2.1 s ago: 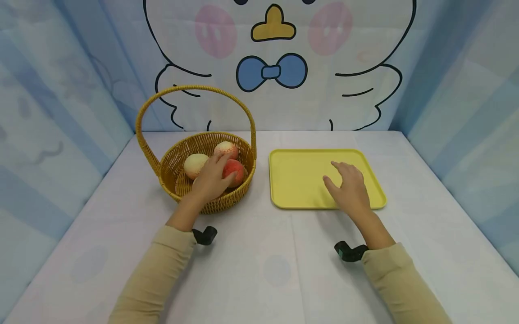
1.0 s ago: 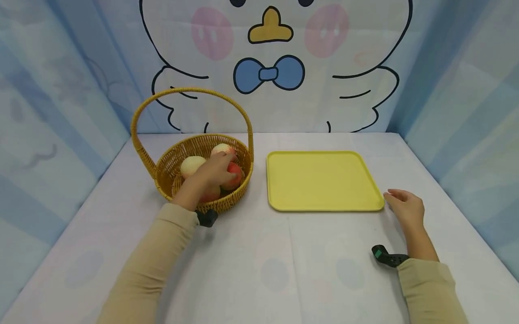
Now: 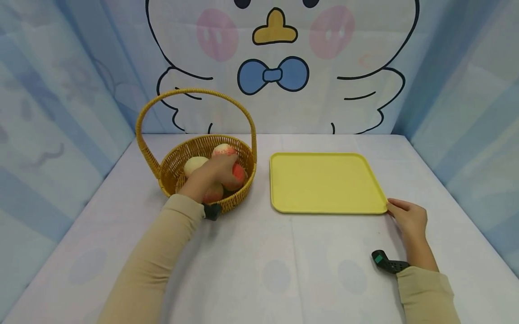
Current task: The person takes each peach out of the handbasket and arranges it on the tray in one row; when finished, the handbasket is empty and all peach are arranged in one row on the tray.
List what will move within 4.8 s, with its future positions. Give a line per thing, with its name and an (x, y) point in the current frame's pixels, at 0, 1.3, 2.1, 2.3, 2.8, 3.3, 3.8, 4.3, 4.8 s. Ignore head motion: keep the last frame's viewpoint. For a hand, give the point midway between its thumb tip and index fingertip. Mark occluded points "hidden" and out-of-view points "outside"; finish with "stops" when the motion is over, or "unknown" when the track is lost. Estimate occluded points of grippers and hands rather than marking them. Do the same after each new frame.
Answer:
red peach: (235, 177) (261, 166) (290, 181) (290, 184) (285, 182) (287, 181) (298, 177) (304, 175) (310, 175)
left hand: (242, 171) (266, 164) (294, 179) (294, 181) (288, 181) (289, 179) (300, 174) (306, 173) (312, 172)

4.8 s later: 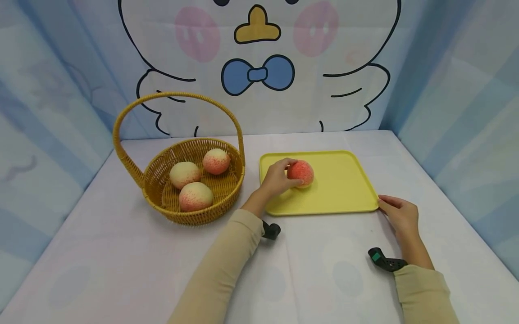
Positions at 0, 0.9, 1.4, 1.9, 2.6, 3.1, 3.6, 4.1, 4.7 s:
red peach: (300, 175) (308, 174) (312, 172) (321, 172) (332, 170) (340, 169) (349, 170) (357, 171) (356, 172)
left hand: (301, 171) (308, 171) (313, 170) (320, 169) (329, 168) (336, 167) (344, 169) (352, 172) (331, 165)

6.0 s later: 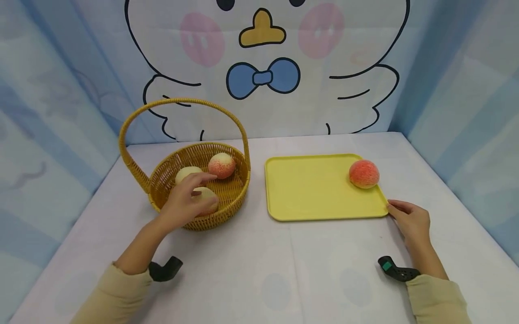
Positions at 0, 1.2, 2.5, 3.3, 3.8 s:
cream and pink peach: (203, 202) (202, 202) (205, 198) (231, 181) (258, 179)
left hand: (220, 189) (205, 197) (214, 193) (238, 177) (265, 175)

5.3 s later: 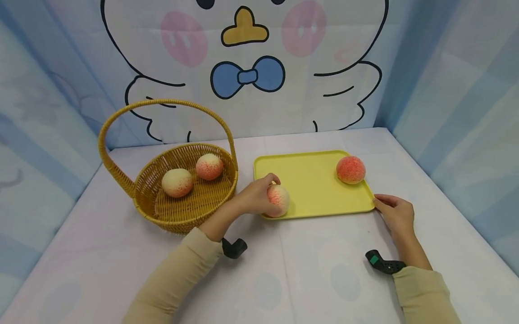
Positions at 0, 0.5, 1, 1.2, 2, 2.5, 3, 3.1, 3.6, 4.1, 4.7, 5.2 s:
cream and pink peach: (274, 201) (282, 196) (289, 192) (293, 191) (292, 188) (299, 186) (311, 181) (312, 180) (319, 177) (325, 176) stops
left hand: (283, 197) (289, 191) (296, 186) (297, 185) (292, 183) (299, 182) (310, 178) (312, 177) (319, 174) (324, 172) (323, 170) (299, 157)

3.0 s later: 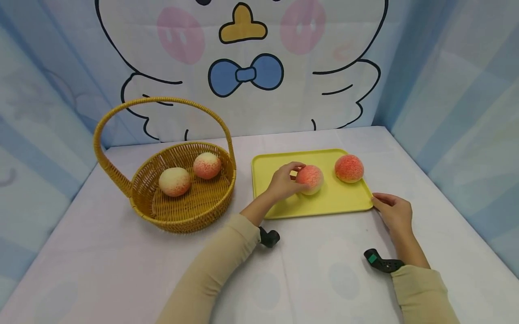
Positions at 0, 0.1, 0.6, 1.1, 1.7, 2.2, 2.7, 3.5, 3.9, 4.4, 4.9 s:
cream and pink peach: (309, 180) (311, 179) (318, 176) (323, 175) stops
left hand: (308, 177) (310, 176) (317, 173) (323, 171) (321, 169) (298, 156) (261, 155) (221, 156) (215, 161) stops

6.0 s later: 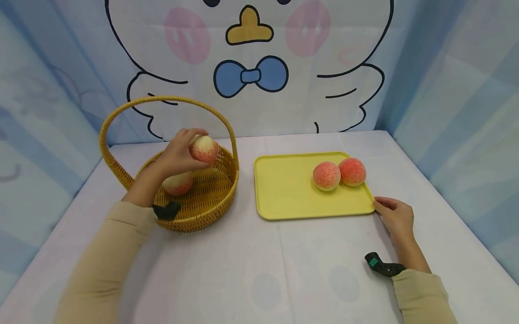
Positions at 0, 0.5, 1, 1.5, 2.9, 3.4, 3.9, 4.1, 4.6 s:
cream and pink peach: (204, 150) (208, 159) (232, 171) (255, 174) (274, 189) (272, 195) (274, 197) (277, 195) (280, 192)
left hand: (212, 150) (218, 159) (241, 171) (264, 175) (280, 189) (279, 195) (280, 194) (282, 193) (285, 188)

